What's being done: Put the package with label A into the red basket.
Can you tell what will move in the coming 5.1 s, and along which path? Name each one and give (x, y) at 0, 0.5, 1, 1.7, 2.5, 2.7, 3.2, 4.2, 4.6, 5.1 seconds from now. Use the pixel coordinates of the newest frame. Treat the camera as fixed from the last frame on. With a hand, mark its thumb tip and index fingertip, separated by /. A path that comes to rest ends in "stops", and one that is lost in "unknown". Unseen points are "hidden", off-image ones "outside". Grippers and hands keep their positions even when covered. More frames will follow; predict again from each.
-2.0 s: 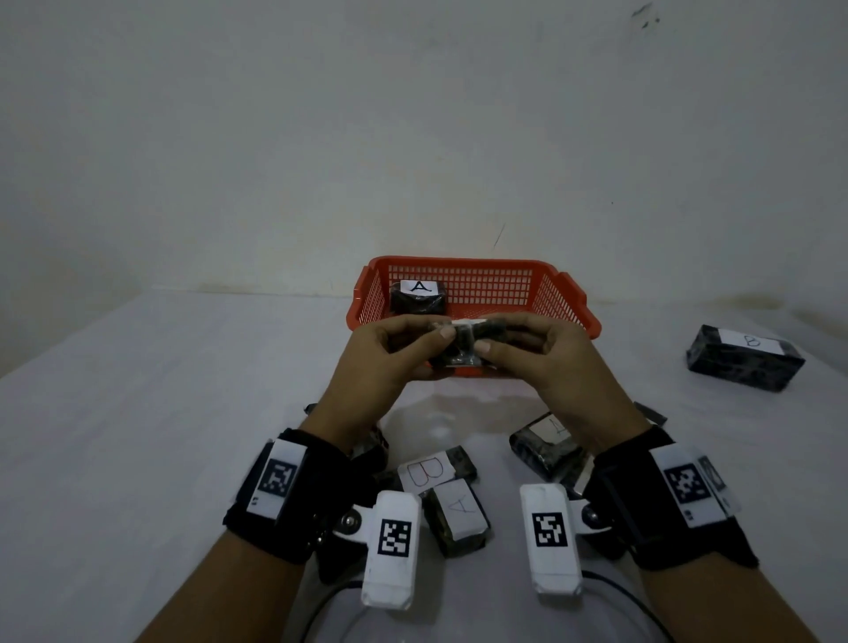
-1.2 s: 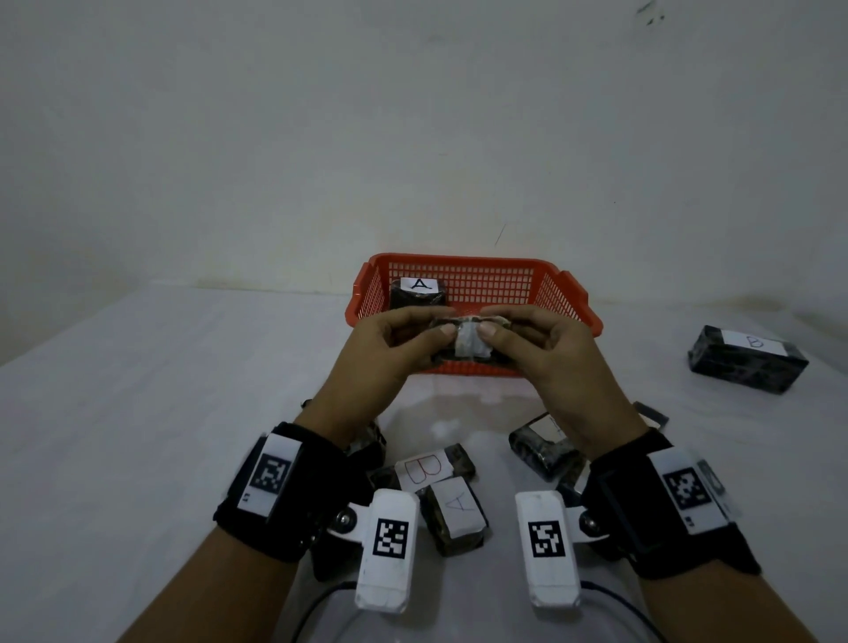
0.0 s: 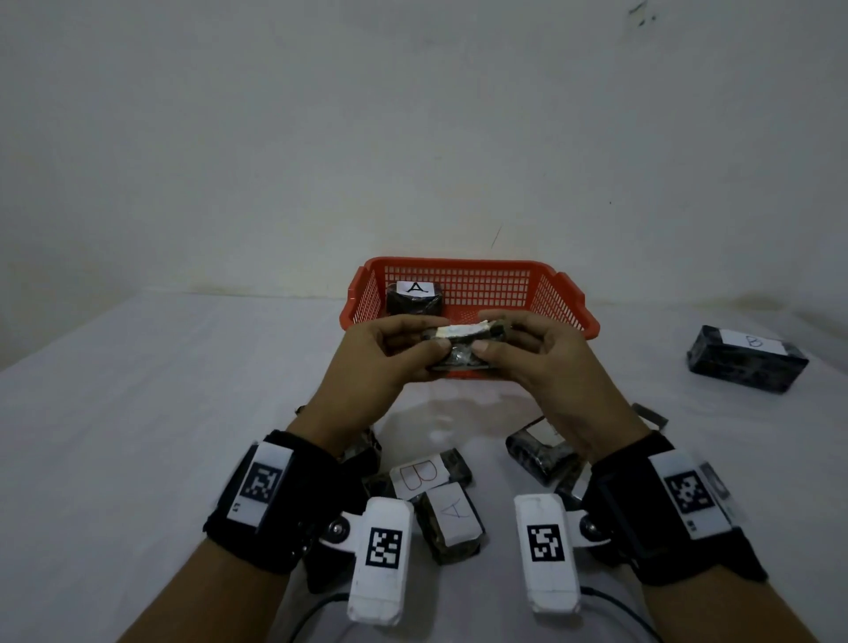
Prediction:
left hand: (438, 341)/(446, 323) (438, 352)/(445, 323) (448, 349)/(456, 323) (453, 357)/(452, 327) (446, 344)/(463, 321) (450, 343)/(462, 322) (455, 357)/(448, 306) (460, 359)/(449, 306) (456, 341)/(465, 321) (463, 356)/(445, 306)
right hand: (482, 346)/(481, 321) (481, 349)/(484, 319) (485, 347)/(478, 331) (483, 343)/(488, 309) (478, 344)/(466, 332) (477, 343)/(471, 328) (482, 335)/(461, 324) (490, 325)/(470, 330) (473, 333)/(462, 330) (473, 331)/(460, 327)

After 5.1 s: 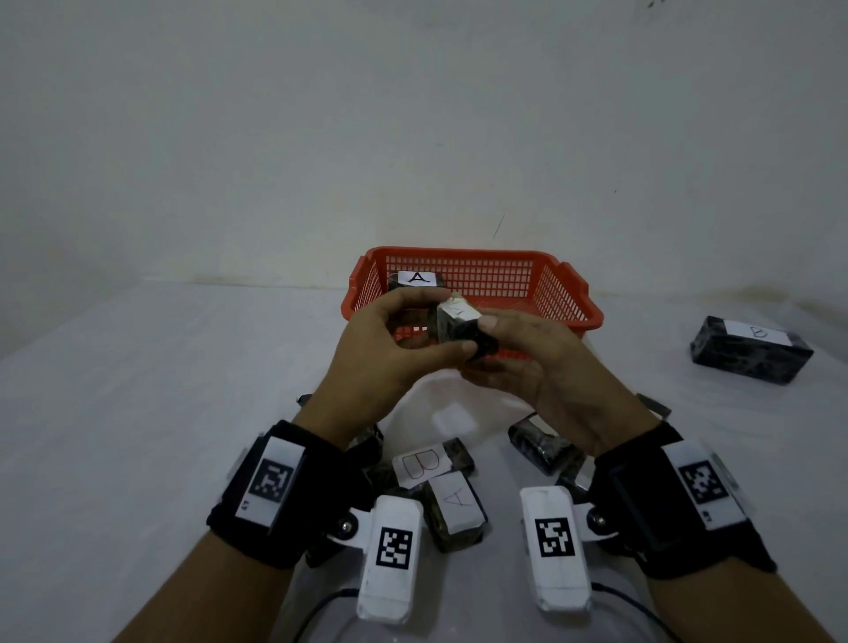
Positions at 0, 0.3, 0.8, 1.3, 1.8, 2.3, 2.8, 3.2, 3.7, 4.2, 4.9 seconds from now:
small camouflage package labeled A: (462, 327) (465, 329) (455, 325) (414, 294) (406, 314) (410, 317) (408, 314) (409, 305) (424, 302) (406, 272) (404, 305)
left hand: (468, 346)/(449, 296) (473, 362)/(446, 286) (438, 317)/(431, 294) (371, 266)/(357, 291) (374, 280)/(376, 295) (371, 286)/(373, 295) (367, 285)/(365, 293) (365, 287)/(362, 295) (365, 288)/(365, 298) (367, 279)/(373, 290) (374, 290)/(374, 296)
right hand: (478, 321)/(464, 317) (484, 334)/(474, 323) (478, 322)/(472, 319) (430, 288)/(436, 297) (417, 311)/(429, 308) (418, 317)/(427, 322) (429, 322)/(421, 309) (432, 317)/(424, 307) (448, 315)/(440, 304) (428, 280)/(424, 267) (417, 324)/(420, 304)

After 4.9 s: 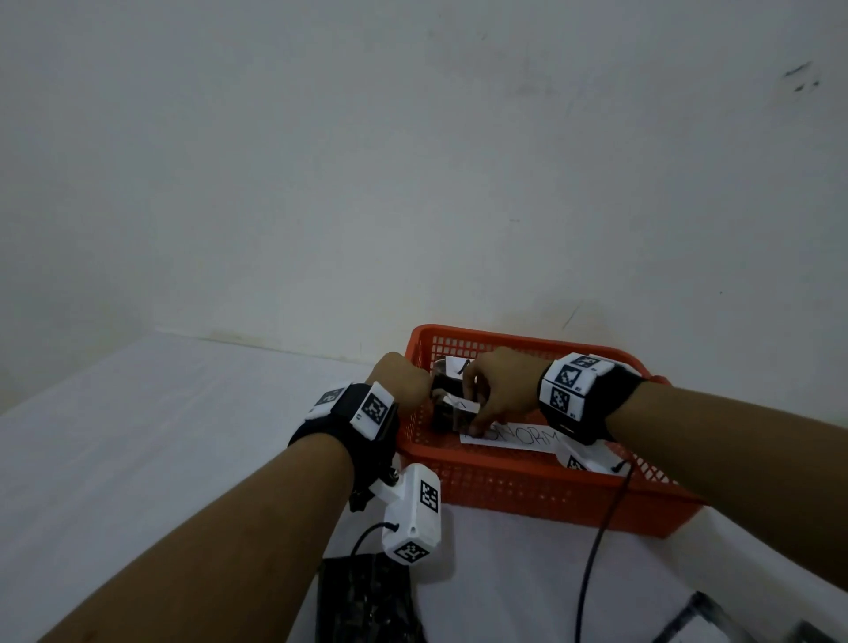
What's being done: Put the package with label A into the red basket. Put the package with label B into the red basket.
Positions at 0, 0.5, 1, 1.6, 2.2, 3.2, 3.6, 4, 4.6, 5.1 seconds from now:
slim camouflage package labeled B: outside outside outside outside outside (568, 497) (561, 493) (577, 514) (578, 520) (590, 531)
left hand: (420, 383)/(417, 387) (415, 369)/(430, 382) (419, 380)/(414, 391) (433, 397)/(426, 405) outside (576, 546)/(564, 479) (564, 528)/(552, 469) (582, 560)/(572, 481) (564, 538)/(572, 504) (582, 563)/(586, 515)
right hand: (469, 433)/(472, 403) (463, 422)/(468, 394) (500, 339)/(509, 334) (538, 609)/(525, 522) outside (605, 521)/(588, 500) (613, 513)/(595, 491) (601, 571)/(601, 503) (606, 544)/(595, 503) (625, 528)/(610, 501)

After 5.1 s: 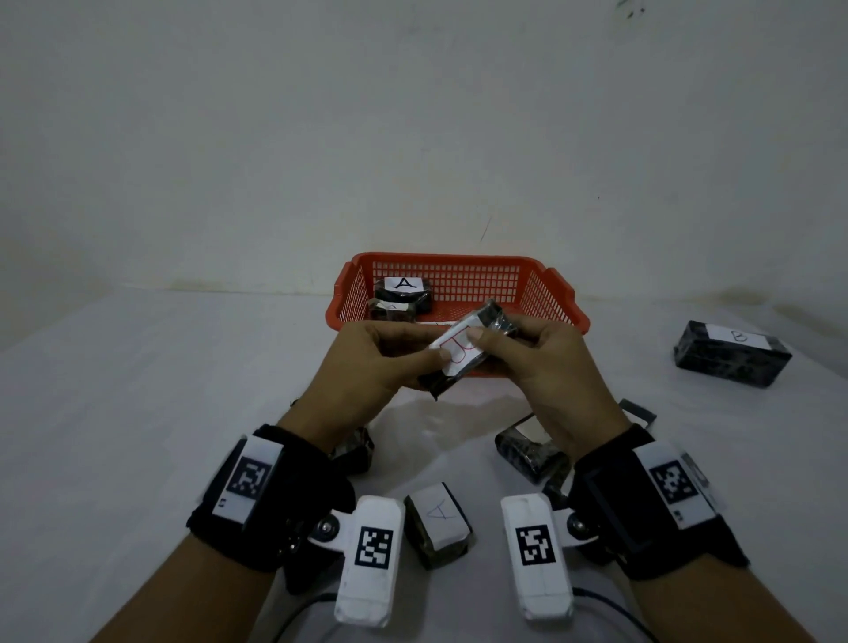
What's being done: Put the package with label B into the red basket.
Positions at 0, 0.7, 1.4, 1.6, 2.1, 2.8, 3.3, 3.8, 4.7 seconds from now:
slim camouflage package labeled B: (464, 347) (453, 345) (445, 341) (450, 346) (450, 350) (443, 328) (451, 344) (452, 337) (443, 357)
left hand: (444, 349)/(450, 326) (431, 333)/(440, 324) (424, 348)/(429, 317) (437, 358)/(435, 313) (421, 343)/(431, 325) (415, 344)/(427, 309) (443, 334)/(447, 315) (442, 340)/(442, 310) (426, 335)/(429, 307)
right hand: (476, 331)/(473, 322) (474, 330)/(469, 332) (469, 345)/(469, 320) (470, 343)/(465, 331) (469, 343)/(467, 331) (487, 309)/(462, 311) (467, 346)/(447, 329) (453, 361)/(447, 321) (472, 310)/(456, 311)

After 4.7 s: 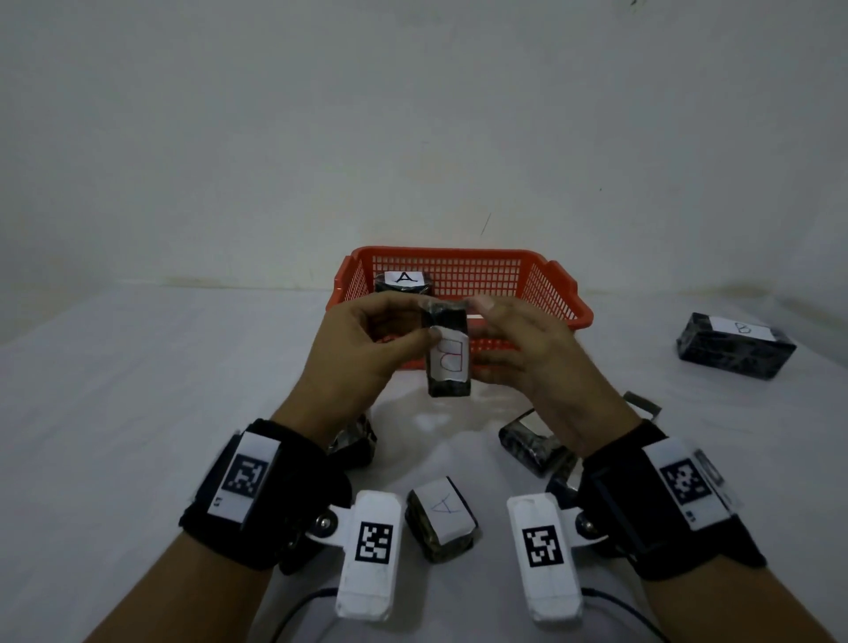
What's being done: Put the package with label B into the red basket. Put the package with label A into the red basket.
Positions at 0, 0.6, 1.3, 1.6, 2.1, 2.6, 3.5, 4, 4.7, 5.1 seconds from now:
slim camouflage package labeled B: (448, 350) (461, 339) (463, 339) (459, 329) (442, 347) (411, 294) (382, 318) (381, 315) stops
left hand: (429, 328)/(432, 300) (446, 328)/(461, 314) (455, 333)/(448, 324) (443, 327)/(433, 307) (413, 327)/(409, 300) (352, 244)/(356, 252) (356, 283)/(359, 288) unknown
right hand: (476, 302)/(459, 303) (463, 333)/(444, 329) (458, 351)/(442, 322) (480, 325)/(474, 310) (449, 332)/(442, 339) (414, 293)/(413, 299) (388, 321)/(397, 319) unknown

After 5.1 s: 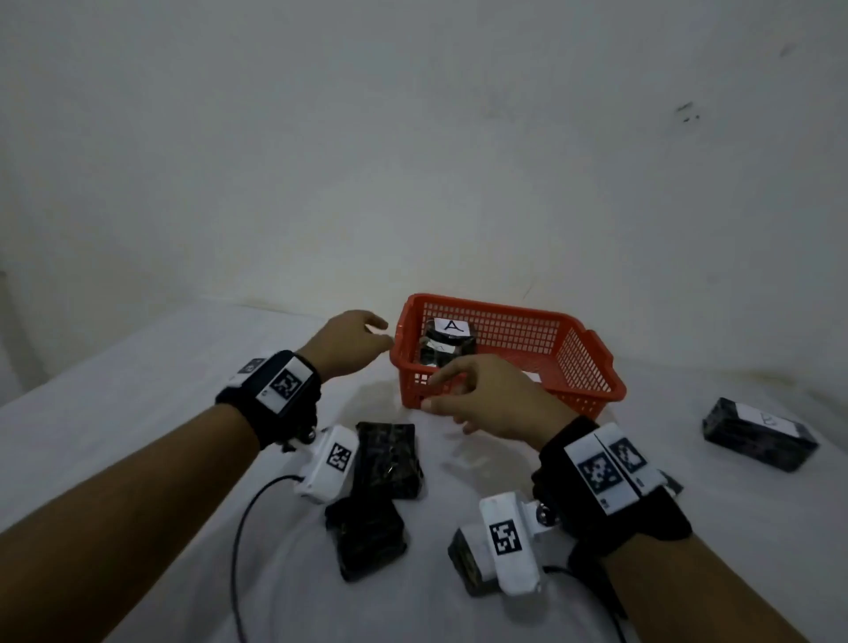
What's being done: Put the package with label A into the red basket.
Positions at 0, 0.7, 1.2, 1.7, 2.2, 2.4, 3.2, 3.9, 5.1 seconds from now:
flat black package labeled A: (387, 459) (390, 444) (424, 404) (468, 366) (480, 380) (481, 382) (480, 384) (478, 385) (480, 394)
left hand: (395, 338)/(387, 327) (372, 461)/(377, 429) (418, 423)/(430, 383) (456, 368)/(464, 361) (473, 383)/(479, 372) (473, 388)/(482, 373) (472, 394)/(461, 349) (454, 388)/(457, 360) (472, 409)/(477, 378)
right hand: (421, 401)/(427, 384) (366, 490)/(405, 461) (433, 425)/(434, 401) (488, 362)/(483, 366) (501, 384)/(493, 373) (509, 394)/(505, 370) (507, 400)/(504, 377) (503, 401)/(505, 376) (508, 413)/(506, 372)

